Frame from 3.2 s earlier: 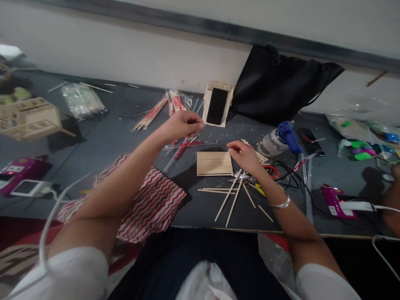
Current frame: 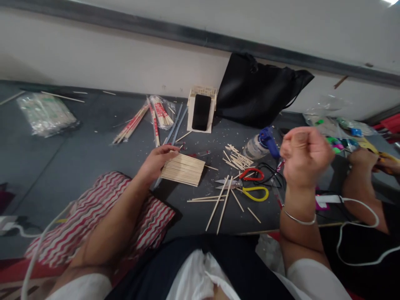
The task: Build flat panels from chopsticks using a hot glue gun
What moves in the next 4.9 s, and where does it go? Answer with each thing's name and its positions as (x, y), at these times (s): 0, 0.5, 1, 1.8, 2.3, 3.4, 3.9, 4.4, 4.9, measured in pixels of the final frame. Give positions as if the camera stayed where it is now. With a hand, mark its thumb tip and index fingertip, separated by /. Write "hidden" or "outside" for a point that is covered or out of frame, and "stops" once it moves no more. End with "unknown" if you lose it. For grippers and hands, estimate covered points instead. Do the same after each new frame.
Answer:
clear and red chopstick wrapper: (199, 154) (204, 156) (224, 100) (382, 37) (343, 43) (276, 194) stops
left hand: (182, 153)/(178, 150) (173, 151)/(173, 149) (175, 148)/(174, 146) (239, 199)/(254, 174) (233, 178)/(230, 177) (187, 156)/(191, 152) (184, 160)/(190, 152) (184, 159)/(190, 154) (192, 155)/(196, 150)
right hand: (294, 130)/(280, 142) (208, 157)/(204, 151) (234, 119)/(237, 121) (375, 25)/(370, 43) (325, 43)/(317, 61) (284, 198)/(281, 199) unknown

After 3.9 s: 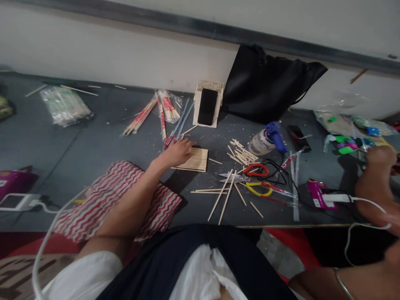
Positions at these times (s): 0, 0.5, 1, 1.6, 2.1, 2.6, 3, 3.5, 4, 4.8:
flat chopstick panel: (192, 159) (192, 159) (192, 159) (192, 159) (190, 158) (217, 157) (210, 173) (207, 157) stops
left hand: (189, 153)/(196, 146) (190, 153)/(195, 147) (197, 147)/(201, 143) (184, 137)/(186, 139) (181, 144)/(179, 144) (205, 156)/(200, 160) (216, 167)/(217, 166) (209, 149)/(210, 151) (211, 153)/(212, 154) (212, 152)/(212, 155)

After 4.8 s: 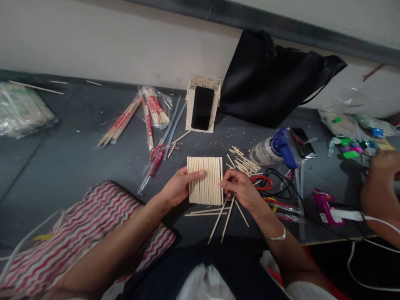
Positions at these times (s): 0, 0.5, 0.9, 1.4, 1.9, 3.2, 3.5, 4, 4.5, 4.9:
flat chopstick panel: (205, 180) (200, 178) (199, 175) (197, 171) (197, 169) (200, 179) (196, 173) (193, 168) (188, 160) (193, 167)
scissors with red and yellow handles: (260, 189) (260, 189) (260, 189) (260, 189) (260, 189) (260, 189) (260, 189) (254, 194) (260, 196) (282, 178)
short cut chopstick piece: (222, 179) (223, 176) (230, 167) (217, 171) stops
left hand: (209, 173)/(209, 170) (205, 168)/(205, 166) (202, 166)/(202, 164) (201, 162)/(199, 161) (201, 163)/(199, 160) (203, 175)/(204, 172) (198, 167)/(201, 163) (194, 162)/(197, 159) (185, 153)/(192, 149) (193, 160)/(195, 160)
right hand: (215, 185)/(224, 186) (222, 174)/(220, 178) (227, 166)/(228, 169) (221, 171)/(219, 169) (212, 184)/(216, 187) (240, 171)/(235, 173) (261, 198)/(248, 179) (260, 191)/(248, 175) (259, 189)/(257, 167) (264, 170)/(276, 149)

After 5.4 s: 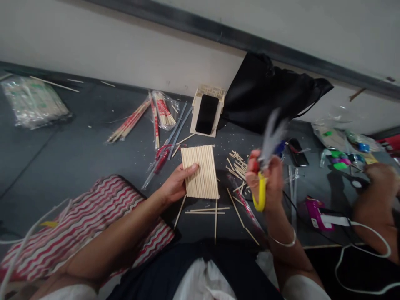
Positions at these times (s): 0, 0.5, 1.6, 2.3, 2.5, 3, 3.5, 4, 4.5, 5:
flat chopstick panel: (200, 172) (201, 169) (197, 164) (202, 160) (206, 158) (207, 160) (200, 173) (210, 188) (211, 188) (207, 191)
scissors with red and yellow handles: (264, 165) (230, 172) (226, 173) (233, 169) (237, 168) (238, 166) (232, 173) (228, 174) (227, 174) (223, 177)
left hand: (200, 166)/(203, 167) (199, 160)/(204, 162) (193, 154)/(201, 155) (197, 155)/(202, 153) (205, 166)/(205, 156) (204, 171)/(204, 160) (199, 169)/(204, 163) (210, 182)/(215, 175) stops
right hand: (244, 168)/(254, 151) (220, 171)/(222, 160) (213, 176)/(218, 164) (221, 169)/(223, 159) (224, 166)/(228, 156) (222, 169)/(226, 157) (223, 173)/(223, 159) (222, 175)/(219, 158) (222, 178)/(217, 163) (220, 179)/(213, 165)

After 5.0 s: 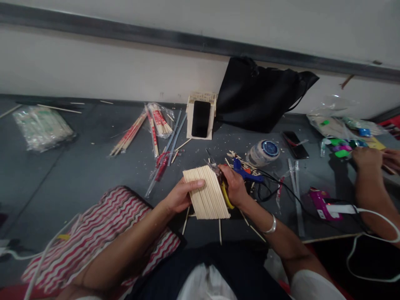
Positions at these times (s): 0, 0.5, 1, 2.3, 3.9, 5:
flat chopstick panel: (206, 193) (207, 192) (209, 193) (197, 175) (182, 197) (196, 209)
scissors with red and yellow handles: (219, 177) (219, 177) (219, 176) (235, 168) (232, 170) (217, 179)
left hand: (205, 182)/(212, 177) (207, 183)/(212, 177) (209, 183)/(214, 177) (195, 165)/(194, 163) (209, 179)/(212, 185) (203, 177)/(199, 178)
right hand: (220, 180)/(211, 167) (220, 180)/(211, 164) (219, 179)/(211, 163) (222, 168)/(221, 165) (215, 176)/(217, 165) (217, 180)/(205, 168)

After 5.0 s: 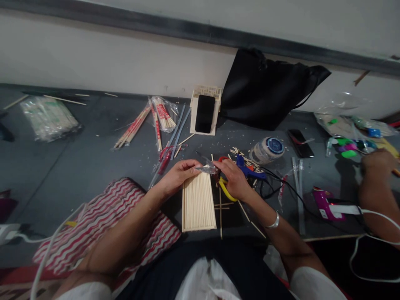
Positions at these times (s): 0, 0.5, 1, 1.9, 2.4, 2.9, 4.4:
flat chopstick panel: (198, 203) (194, 206) (184, 213) (202, 177) (206, 167) (205, 168) (203, 165)
scissors with red and yellow handles: (219, 175) (219, 176) (218, 177) (233, 166) (239, 163) (239, 163) (249, 157)
left hand: (206, 172)/(201, 173) (206, 176)/(203, 174) (204, 174)/(202, 178) (192, 151)/(191, 157) (194, 152)/(191, 153) (197, 154)/(194, 155) (190, 150)/(190, 148)
right hand: (219, 176)/(207, 163) (219, 177)/(207, 166) (218, 179)/(208, 169) (222, 165)/(218, 162) (221, 170)/(225, 156) (222, 167)/(225, 154) (233, 156)/(236, 150)

